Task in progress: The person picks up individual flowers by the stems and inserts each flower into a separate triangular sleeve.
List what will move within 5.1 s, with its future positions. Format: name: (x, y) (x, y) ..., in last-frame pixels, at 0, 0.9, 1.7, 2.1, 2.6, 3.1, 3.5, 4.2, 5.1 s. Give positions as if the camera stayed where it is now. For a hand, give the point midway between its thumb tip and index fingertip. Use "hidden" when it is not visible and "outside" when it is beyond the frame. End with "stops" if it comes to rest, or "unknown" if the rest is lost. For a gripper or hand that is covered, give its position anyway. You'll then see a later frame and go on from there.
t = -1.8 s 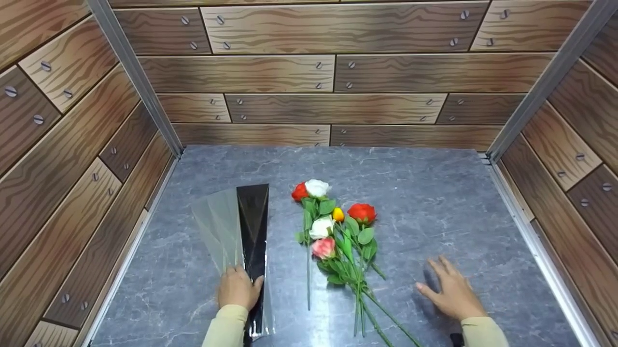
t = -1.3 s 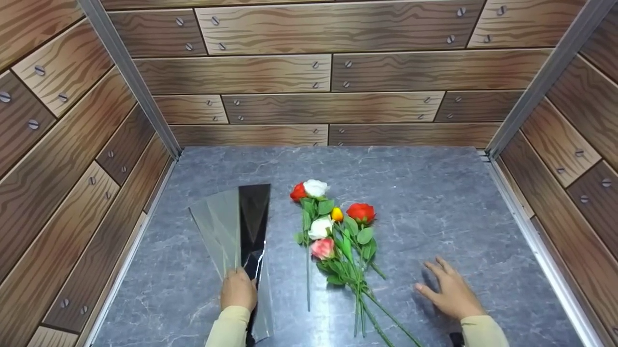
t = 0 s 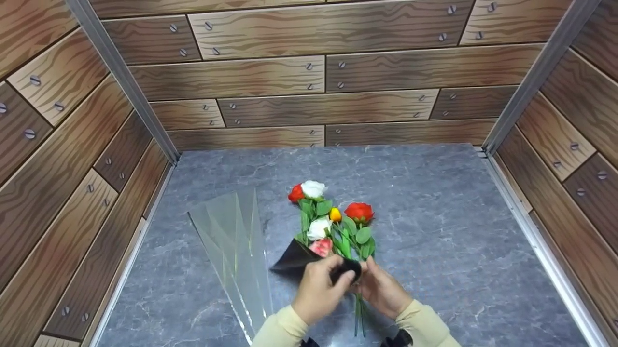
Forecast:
black triangular flower sleeve: (314, 263) (373, 264) (357, 265) (355, 265) (356, 263) (323, 270) (314, 269) (304, 253) (305, 261)
left hand: (360, 272) (337, 294) (293, 284) (291, 287) (295, 279) (318, 270) (310, 271) (297, 266) (302, 269)
right hand: (364, 265) (428, 233) (426, 247) (427, 247) (429, 246) (401, 244) (392, 241) (367, 257) (378, 255)

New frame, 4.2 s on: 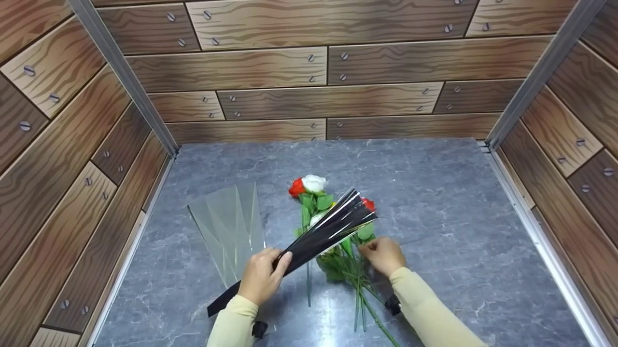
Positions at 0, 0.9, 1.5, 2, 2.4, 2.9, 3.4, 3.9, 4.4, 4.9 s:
black triangular flower sleeve: (304, 249) (305, 256) (310, 265) (300, 270) (295, 270) (303, 268) (314, 265) (320, 265) (322, 265) (323, 261)
red rose with leafy stem: (364, 243) (374, 244) (397, 230) (418, 215) (432, 210) (410, 217) (382, 226) (378, 234) (376, 232) (371, 232)
left hand: (298, 261) (303, 264) (308, 270) (298, 274) (294, 273) (300, 273) (311, 271) (314, 275) stops
right hand: (368, 252) (379, 251) (400, 233) (425, 215) (441, 208) (416, 215) (391, 225) (387, 232) (388, 229) (396, 218)

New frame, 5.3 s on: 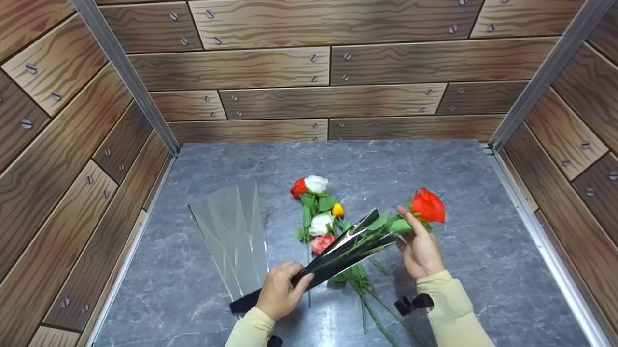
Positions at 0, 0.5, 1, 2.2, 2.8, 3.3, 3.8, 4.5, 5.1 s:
black triangular flower sleeve: (324, 264) (327, 264) (328, 258) (326, 259) (325, 261) (332, 250) (340, 247) (363, 222) (359, 209)
red rose with leafy stem: (375, 236) (363, 238) (361, 237) (337, 251) (330, 264) (332, 256) (340, 251) (368, 220) (362, 201)
left hand: (316, 279) (322, 277) (323, 272) (325, 269) (328, 267) (331, 261) (330, 269) (338, 275) (347, 268)
right hand: (409, 213) (396, 215) (397, 216) (392, 218) (378, 230) (387, 216) (393, 211) (404, 199) (360, 235)

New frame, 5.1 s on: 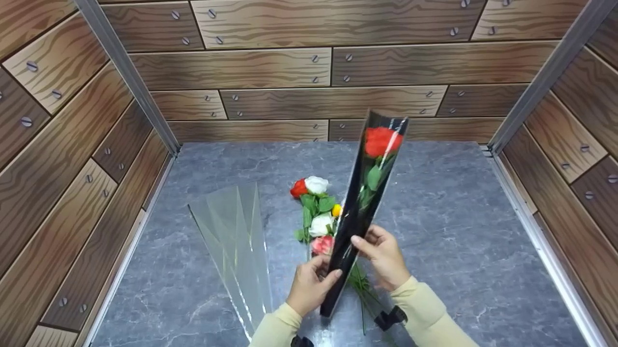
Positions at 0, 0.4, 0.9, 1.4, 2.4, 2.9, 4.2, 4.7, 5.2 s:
black triangular flower sleeve: (359, 210) (381, 195) (441, 193) (468, 215) (461, 215) (467, 215) stops
red rose with leafy stem: (363, 202) (386, 188) (441, 185) (471, 201) (463, 203) (468, 203) stops
translucent triangular flower sleeve: (235, 245) (235, 245) (235, 245) (235, 245) (235, 245) (235, 245) (235, 245) (234, 246) (242, 227)
left hand: (348, 269) (357, 279) (351, 284) (305, 276) (450, 291) (457, 295) (268, 284) (264, 273) (276, 242)
right hand: (361, 236) (384, 223) (444, 209) (476, 219) (469, 222) (475, 224) (435, 229) (439, 240) (391, 248)

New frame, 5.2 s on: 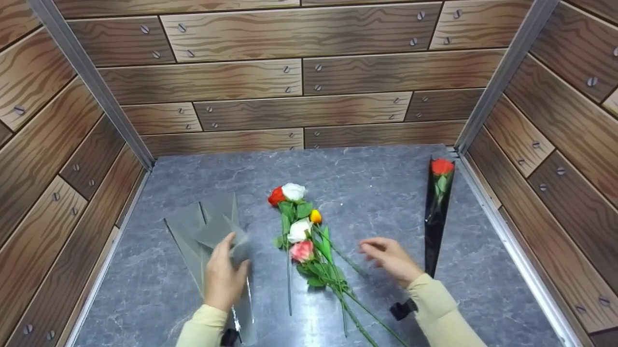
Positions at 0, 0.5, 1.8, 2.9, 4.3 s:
translucent triangular flower sleeve: (218, 236) (292, 246) (360, 249) (348, 253) (279, 227)
left hand: (254, 249) (334, 259) (290, 289) (269, 287) (271, 252)
right hand: (367, 248) (331, 252) (435, 224) (425, 234) (349, 242)

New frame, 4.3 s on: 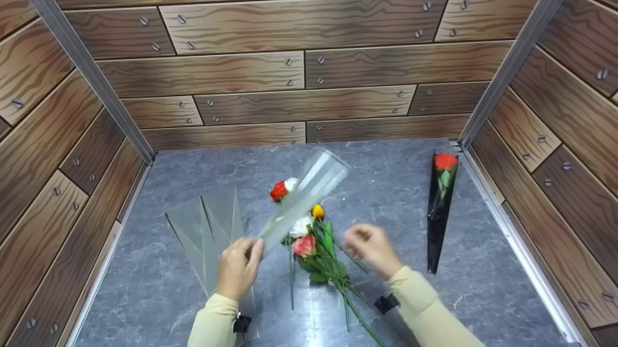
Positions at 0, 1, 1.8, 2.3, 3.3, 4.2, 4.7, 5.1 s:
translucent triangular flower sleeve: (282, 222) (262, 228) (266, 230) (268, 230) (310, 244) (311, 260) (315, 259) (315, 256)
white rose with leafy stem: (290, 236) (290, 236) (285, 231) (286, 229) (384, 195) (445, 173) (423, 182) (399, 195)
left hand: (273, 247) (263, 250) (265, 252) (265, 256) (293, 264) (294, 273) (298, 269) (300, 268)
right hand: (352, 237) (301, 278) (294, 262) (299, 247) (382, 212) (436, 185) (412, 196) (387, 211)

